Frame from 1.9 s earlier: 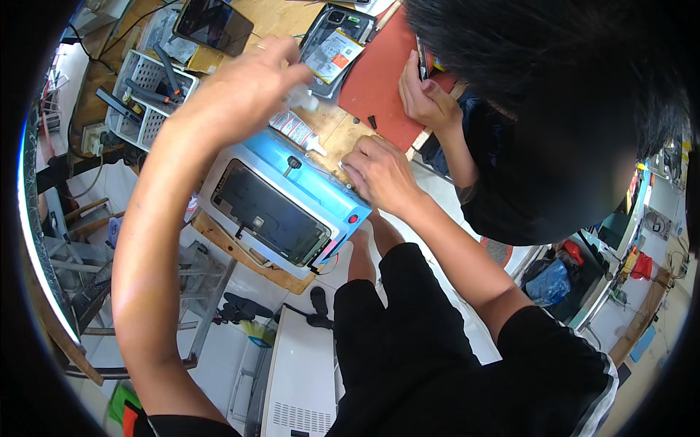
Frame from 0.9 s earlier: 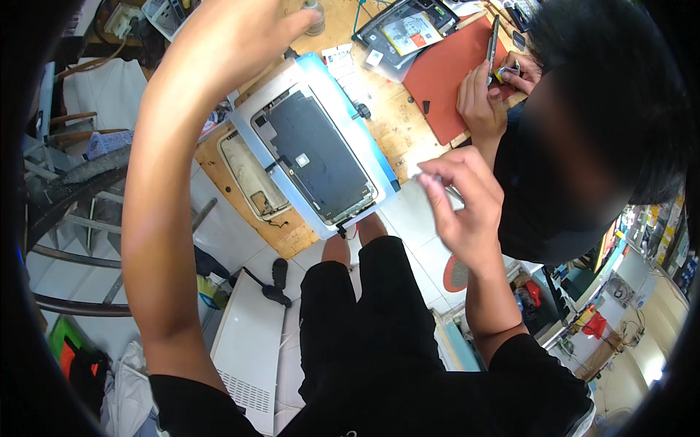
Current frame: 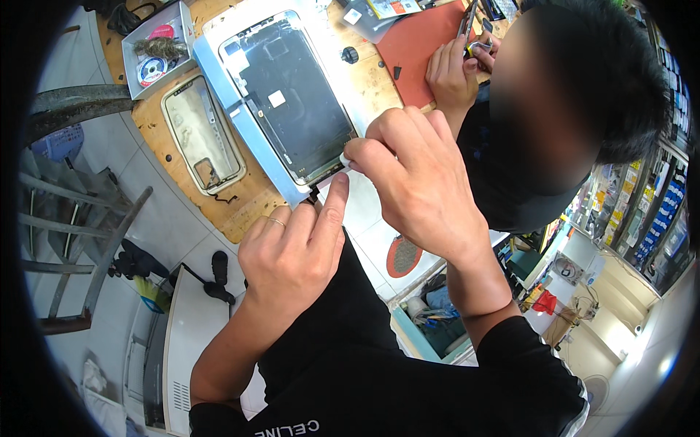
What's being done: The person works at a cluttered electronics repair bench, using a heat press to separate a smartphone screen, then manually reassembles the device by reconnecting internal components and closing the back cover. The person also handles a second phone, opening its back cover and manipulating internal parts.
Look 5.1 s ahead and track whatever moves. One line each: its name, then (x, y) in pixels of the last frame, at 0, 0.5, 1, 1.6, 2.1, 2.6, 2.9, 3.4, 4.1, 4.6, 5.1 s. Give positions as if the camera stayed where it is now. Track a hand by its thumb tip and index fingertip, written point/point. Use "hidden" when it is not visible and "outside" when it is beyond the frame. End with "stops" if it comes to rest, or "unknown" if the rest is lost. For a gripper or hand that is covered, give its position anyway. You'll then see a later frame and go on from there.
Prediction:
white cleaning cloth: (346, 160) (334, 163) (330, 161) (326, 160) (281, 198) (283, 194) (388, 140) (378, 145) (349, 149) (306, 178) (330, 166)
left hand: (319, 211)/(340, 180) (315, 215)/(338, 176) (318, 217)/(341, 175) (323, 220)/(334, 190) (333, 232)/(333, 230) (271, 241)/(269, 226) (292, 185)/(277, 191) (291, 185)/(278, 184) (291, 182)/(282, 184) (285, 181)/(281, 183) (220, 186)/(234, 204)
right hand: (370, 172)/(355, 155) (358, 173)/(349, 158) (354, 181)/(348, 165) (344, 173)/(332, 156) (306, 210)/(296, 195) (308, 207)/(294, 193) (392, 135)/(398, 130) (385, 143)/(388, 132) (358, 158)/(363, 145) (328, 195)/(323, 179) (348, 181)/(345, 169)

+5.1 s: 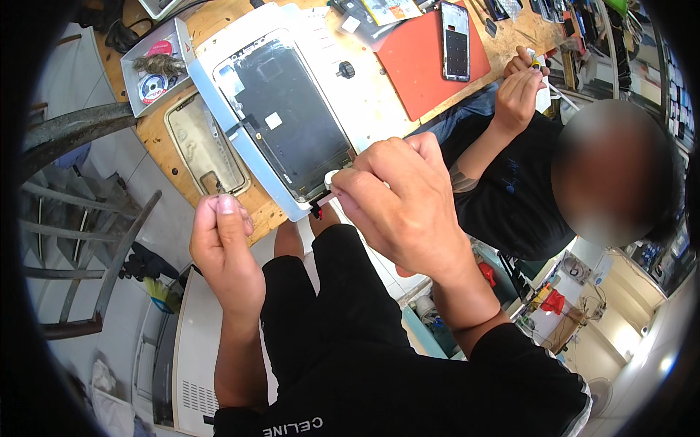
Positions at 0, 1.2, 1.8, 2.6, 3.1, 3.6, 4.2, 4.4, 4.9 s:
white cleaning cloth: (331, 179) (342, 177) (364, 162) (393, 65) (384, 53) stops
left hand: (225, 201)/(239, 217) (330, 196)/(232, 148) (326, 198)/(233, 149) (289, 245)/(220, 183) (310, 267)/(249, 205) (283, 238)/(276, 185) (279, 212)/(296, 201) (286, 214)/(296, 198) (301, 201)/(289, 199)
right hand: (350, 193)/(346, 183) (362, 199)/(357, 182) (384, 178)/(376, 164) (416, 104)/(421, 83) (389, 170)/(388, 156) (346, 203)/(344, 185) (345, 210)/(336, 186) (345, 210)/(335, 185) (340, 211)/(329, 184)

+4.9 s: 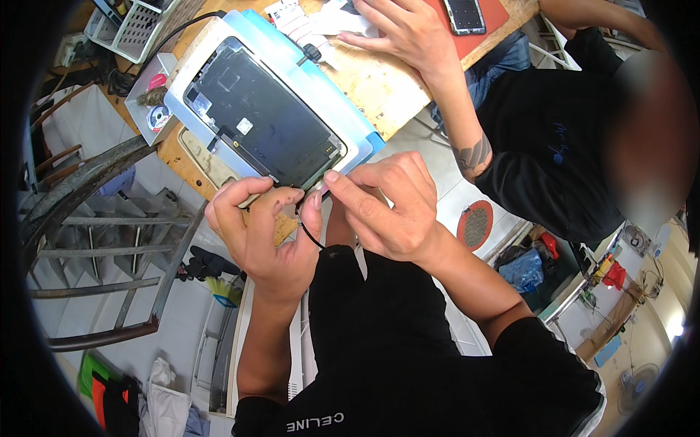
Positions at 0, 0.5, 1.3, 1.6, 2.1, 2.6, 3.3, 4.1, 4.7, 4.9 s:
left hand: (312, 194)/(295, 195) (312, 190)/(292, 195) (308, 196)/(291, 197) (306, 192)/(290, 193) (304, 191)/(289, 193) (305, 191)/(288, 192) (289, 225)/(288, 191) (289, 196)/(283, 191) (285, 222)/(286, 194) (289, 234)/(288, 195)
right hand: (357, 199)/(330, 175) (347, 200)/(330, 180) (359, 184)/(344, 161) (366, 181)/(354, 161) (346, 199)/(326, 179) (343, 200)/(326, 176) (346, 197)/(328, 176) (341, 204)/(325, 180) (344, 215)/(317, 184) (343, 214)/(317, 184)

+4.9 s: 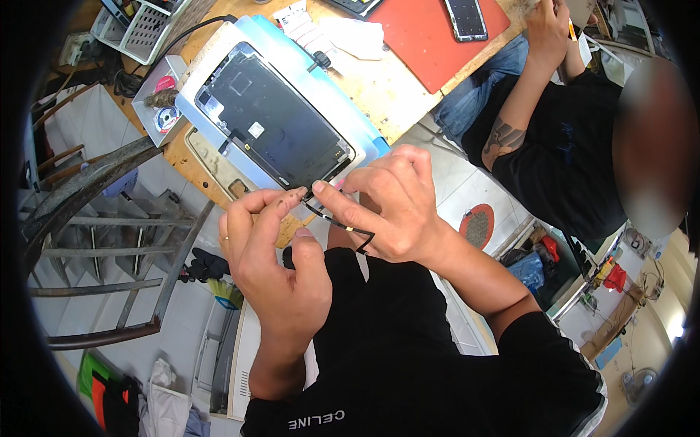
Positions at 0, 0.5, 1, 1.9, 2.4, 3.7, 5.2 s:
left hand: (297, 236)/(297, 198) (301, 245)/(300, 197) (293, 198)/(279, 191) (288, 192)/(280, 191) (270, 194)/(244, 190) (236, 196)/(218, 178) (337, 214)/(328, 173)
right hand: (349, 216)/(325, 186) (353, 208)/(326, 185) (347, 202)/(327, 184) (343, 210)/(324, 192) (335, 211)/(322, 193) (274, 204)/(244, 129) (385, 214)/(353, 160)

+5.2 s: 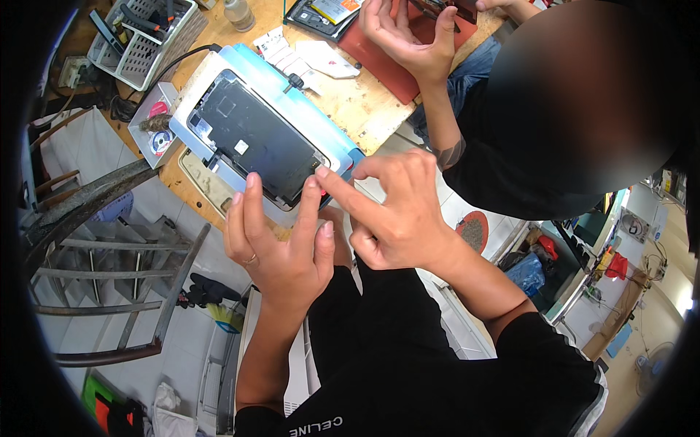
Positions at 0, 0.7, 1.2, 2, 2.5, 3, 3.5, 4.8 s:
detached phone screen with flex cable: (260, 140) (260, 140) (260, 140) (260, 140) (272, 124) (469, 291) (649, 300) (670, 154)
left hand: (321, 223)/(310, 186) (314, 229)/(308, 192) (293, 257)/(286, 224) (257, 169)/(258, 169) (270, 151)/(270, 150) (220, 155)/(209, 151) (534, 229)/(534, 223) (664, 134)/(663, 132)
right hand: (367, 221)/(330, 171) (379, 179)/(366, 141) (355, 179)/(356, 152) (324, 163)/(327, 127) (289, 173)/(302, 106) (432, 312)/(429, 206) (625, 300)/(642, 276) (658, 162)/(656, 146)

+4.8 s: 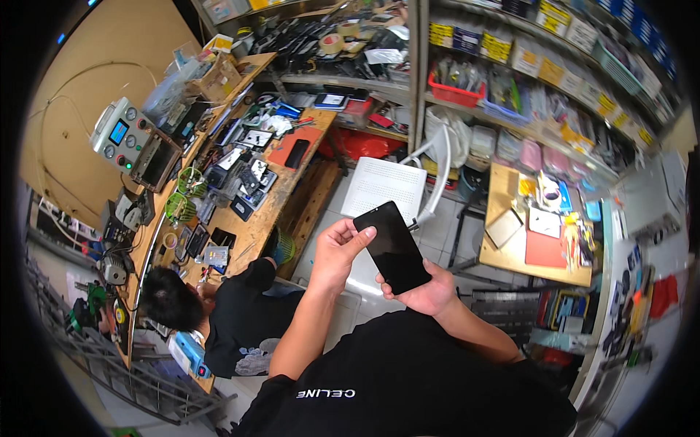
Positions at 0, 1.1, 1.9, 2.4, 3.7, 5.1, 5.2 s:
detached phone screen with flex cable: (392, 248) (264, 170) (294, 132) (285, 137) (291, 131) stops
left hand: (372, 230)/(369, 230) (241, 189)/(256, 189) (348, 197)/(350, 198) (370, 221)/(368, 223) (311, 168)/(294, 154) (314, 174)/(279, 168) (312, 173)/(279, 166)
right hand: (432, 260)/(385, 258) (278, 184)/(271, 167) (300, 130)/(299, 132) (296, 135)/(292, 136) (299, 129)/(296, 130) (317, 170)/(306, 163) (313, 177)/(301, 169)

